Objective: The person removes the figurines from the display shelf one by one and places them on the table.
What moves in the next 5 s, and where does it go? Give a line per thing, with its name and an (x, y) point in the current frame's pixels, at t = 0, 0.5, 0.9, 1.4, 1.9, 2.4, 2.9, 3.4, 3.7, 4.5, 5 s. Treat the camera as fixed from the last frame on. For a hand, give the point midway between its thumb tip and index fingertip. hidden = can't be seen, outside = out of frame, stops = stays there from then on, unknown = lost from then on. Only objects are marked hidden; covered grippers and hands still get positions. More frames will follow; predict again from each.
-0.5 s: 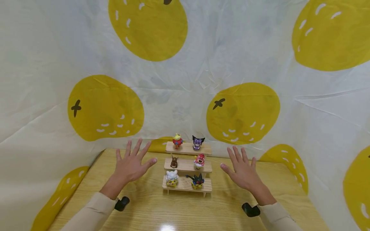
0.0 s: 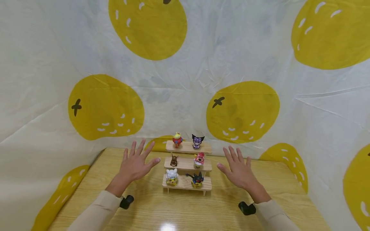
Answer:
right hand: (225, 157) (221, 156) (221, 154) (218, 151) (214, 149) (210, 145) (208, 141) (207, 139) (205, 139) (200, 141) (199, 140)

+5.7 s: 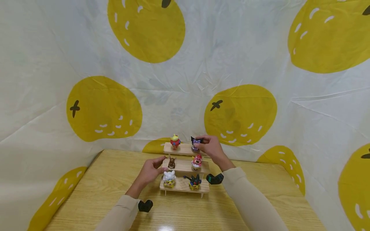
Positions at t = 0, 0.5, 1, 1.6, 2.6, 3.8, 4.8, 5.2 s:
purple and black Kuromi figurine: (196, 144) (199, 145) (204, 144) (209, 145) (214, 147) (221, 148) (227, 149) (228, 150)
right hand: (198, 142) (202, 143) (206, 142) (211, 142) (218, 144) (224, 145) (229, 147) (231, 147)

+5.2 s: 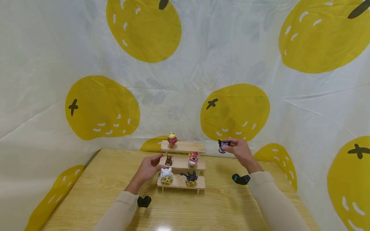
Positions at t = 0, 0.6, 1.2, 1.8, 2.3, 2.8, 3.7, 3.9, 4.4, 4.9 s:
purple and black Kuromi figurine: (223, 146) (225, 147) (227, 148) (228, 150) (228, 152) (229, 153) (230, 155) (231, 156) (231, 157) (231, 159)
right hand: (226, 144) (228, 145) (230, 146) (231, 148) (232, 150) (232, 151) (233, 153) (233, 154) (234, 155) (235, 157)

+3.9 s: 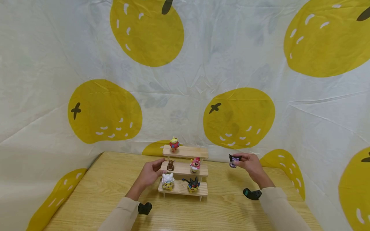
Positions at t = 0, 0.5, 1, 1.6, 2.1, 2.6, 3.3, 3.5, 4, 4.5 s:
purple and black Kuromi figurine: (234, 161) (235, 163) (235, 164) (235, 166) (236, 168) (236, 168) (235, 169) stops
right hand: (237, 159) (238, 161) (238, 162) (239, 164) (239, 166) (239, 166) (239, 168) stops

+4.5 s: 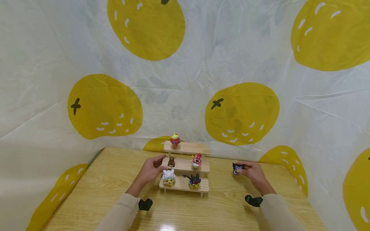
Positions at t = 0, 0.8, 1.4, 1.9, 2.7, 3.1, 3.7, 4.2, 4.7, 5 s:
right hand: (241, 167) (241, 169) (242, 170) (242, 171) (242, 171) (242, 171) (243, 172) (246, 167) (246, 162) (247, 160)

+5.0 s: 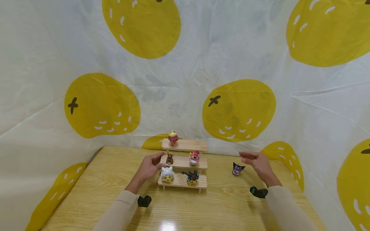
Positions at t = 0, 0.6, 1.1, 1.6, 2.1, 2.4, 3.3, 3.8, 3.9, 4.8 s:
right hand: (244, 156) (234, 153) (226, 148) (219, 145) (213, 142) (211, 140) (198, 137) (189, 135) (188, 135) (176, 134)

